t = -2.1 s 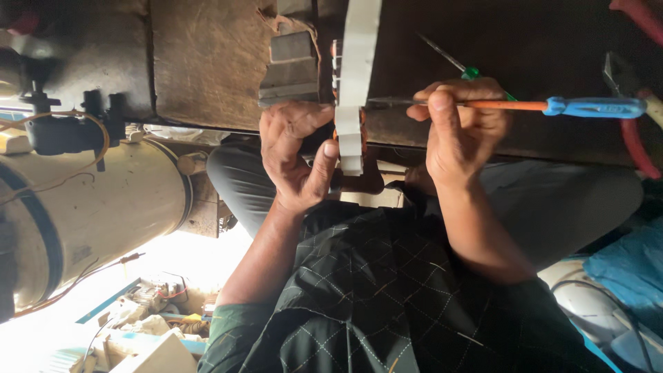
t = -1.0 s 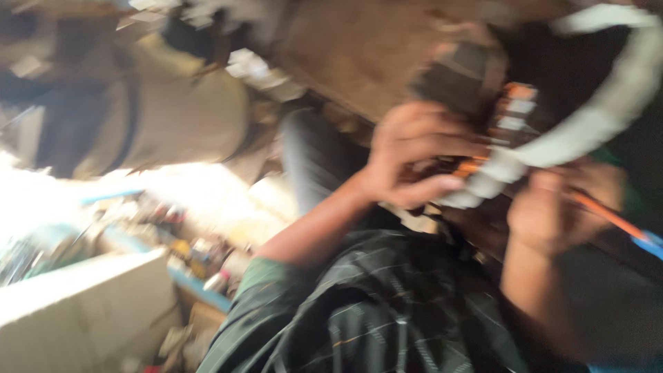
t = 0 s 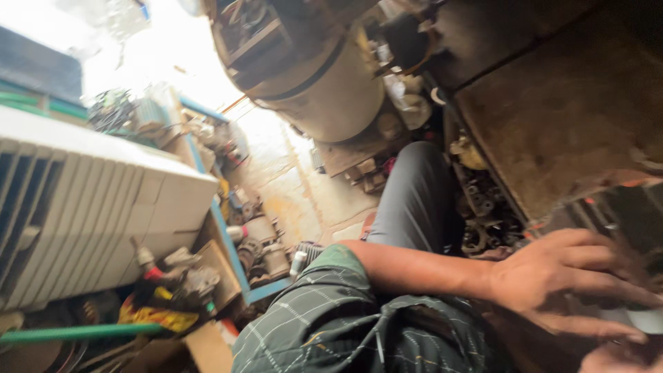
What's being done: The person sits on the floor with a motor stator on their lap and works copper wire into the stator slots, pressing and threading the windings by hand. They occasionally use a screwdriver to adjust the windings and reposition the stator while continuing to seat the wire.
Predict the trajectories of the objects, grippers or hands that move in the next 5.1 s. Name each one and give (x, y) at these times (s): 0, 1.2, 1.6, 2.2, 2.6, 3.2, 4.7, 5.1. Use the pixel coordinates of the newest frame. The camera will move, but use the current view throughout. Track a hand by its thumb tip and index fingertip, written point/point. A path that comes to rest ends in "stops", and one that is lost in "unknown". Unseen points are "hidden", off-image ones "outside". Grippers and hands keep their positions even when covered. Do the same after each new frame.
thin copper wire: hidden hidden hidden hidden hidden (605, 358) (632, 370) outside
left hand: (619, 336)/(646, 301) (626, 344)/(648, 305) (628, 349)/outside (596, 347)/(625, 291) (571, 327)/(599, 297) outside outside (578, 342)/(587, 350)

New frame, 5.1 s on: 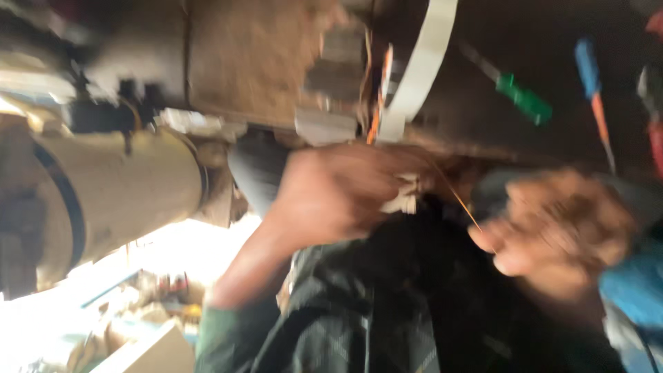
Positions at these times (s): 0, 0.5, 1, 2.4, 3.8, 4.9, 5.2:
thin copper wire: (457, 197) (444, 156) hidden hidden hidden (457, 167) hidden
left hand: (379, 186)/(386, 186) (422, 239)/(428, 231) (418, 224)/(404, 214) (395, 192)/(392, 191) (416, 225)/(410, 222) (373, 126)/(364, 129) (392, 156)/(390, 162)
right hand: (541, 249)/(520, 253) (507, 215)/(492, 212) (493, 202)/(482, 205) (471, 191)/(450, 190) (455, 190)/(440, 187) (487, 187)/(475, 179) (438, 156)/(428, 158)

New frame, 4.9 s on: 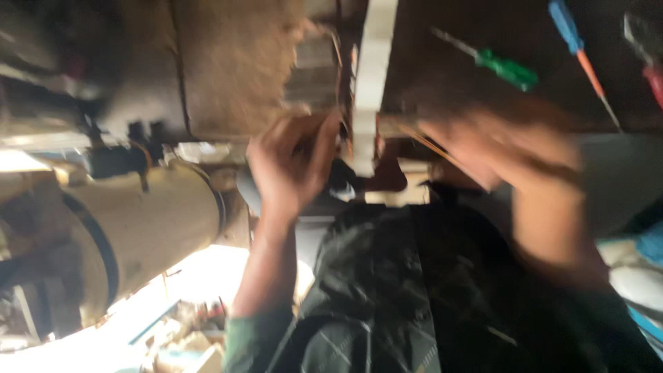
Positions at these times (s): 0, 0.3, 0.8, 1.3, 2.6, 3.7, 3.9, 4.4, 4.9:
thin copper wire: (433, 147) hidden hidden hidden hidden (471, 196) hidden hidden hidden
left hand: (337, 122)/(330, 127) (351, 147)/(352, 154) (339, 125)/(341, 121) (344, 122)/(342, 126) (334, 133)/(329, 123) (335, 135)/(335, 137) (362, 159)/(347, 173) (383, 159)/(379, 156) (361, 135)/(356, 141)
right hand: (466, 163)/(453, 156) (409, 140)/(399, 144) (408, 131)/(402, 131) (418, 124)/(410, 117) (411, 128)/(401, 130) (480, 191)/(465, 192) (416, 155)/(407, 157) (408, 133)/(398, 133) (418, 105)/(408, 105)

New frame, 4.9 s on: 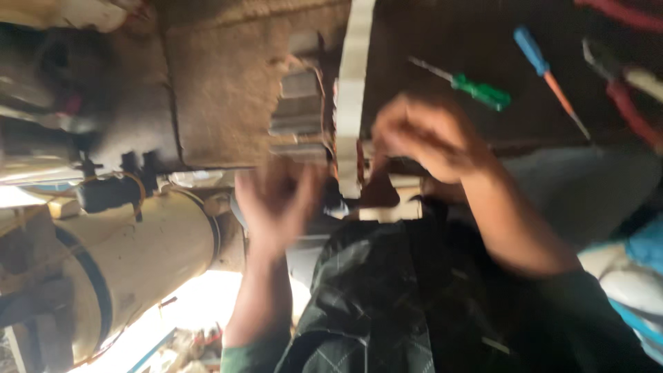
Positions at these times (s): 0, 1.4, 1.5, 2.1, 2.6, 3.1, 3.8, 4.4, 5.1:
thin copper wire: hidden hidden (394, 164) hidden hidden hidden (410, 154) (431, 195) hidden
left hand: (344, 161)/(339, 166) (328, 148)/(324, 152) (315, 152)/(311, 156) (375, 221)/(375, 207) (380, 228)/(375, 214) (398, 251)/(396, 236) (336, 150)/(338, 150) (369, 187)/(380, 177) (344, 158)/(341, 160)
right hand: (395, 131)/(386, 130) (392, 153)/(384, 152) (437, 187)/(422, 187) (462, 206)/(443, 213) (429, 186)/(415, 187) (407, 177)/(397, 177) (430, 173)/(422, 172) (539, 225)/(496, 221) (403, 144)/(390, 141)

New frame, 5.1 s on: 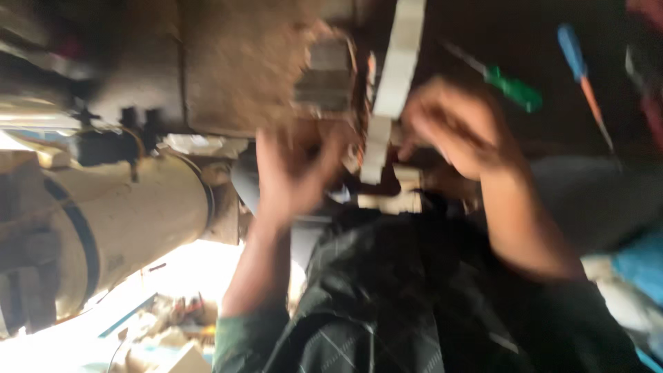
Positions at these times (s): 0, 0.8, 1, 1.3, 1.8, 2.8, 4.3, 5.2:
left hand: (375, 143)/(370, 145) (396, 206)/(401, 206) (358, 138)/(352, 138) (409, 242)/(411, 224) (403, 215)/(400, 203) (404, 173)/(392, 168) (354, 118)/(348, 126) (396, 175)/(392, 170)
right hand: (430, 136)/(417, 131) (486, 206)/(464, 186) (423, 134)/(416, 134) (452, 180)/(441, 183) (434, 170)/(422, 173) (422, 148)/(413, 149) (427, 127)/(417, 127) (424, 148)/(411, 147)

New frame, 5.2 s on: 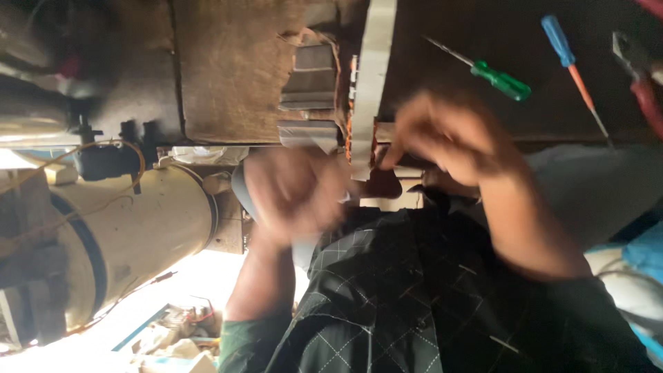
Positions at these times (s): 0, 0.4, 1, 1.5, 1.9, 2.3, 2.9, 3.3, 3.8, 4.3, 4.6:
thin copper wire: hidden hidden hidden hidden hidden hidden (407, 137) (432, 146) (432, 151) (432, 150) hidden
left hand: (384, 172)/(380, 167) (400, 235)/(401, 224) (346, 128)/(344, 127) (341, 136)/(342, 136) (387, 229)/(391, 219) (349, 98)/(340, 95) (445, 232)/(447, 214) (325, 122)/(324, 126) (342, 125)/(340, 125) (348, 121)/(342, 121) (361, 130)/(361, 132)
right hand: (414, 144)/(401, 144) (426, 171)/(411, 172) (405, 130)/(397, 130) (408, 120)/(401, 125) (479, 141)/(462, 141) (459, 109)/(458, 110) (494, 184)/(487, 180) (506, 187)/(488, 198) (480, 171)/(462, 171) (486, 181)/(464, 177) (458, 102)/(447, 103)

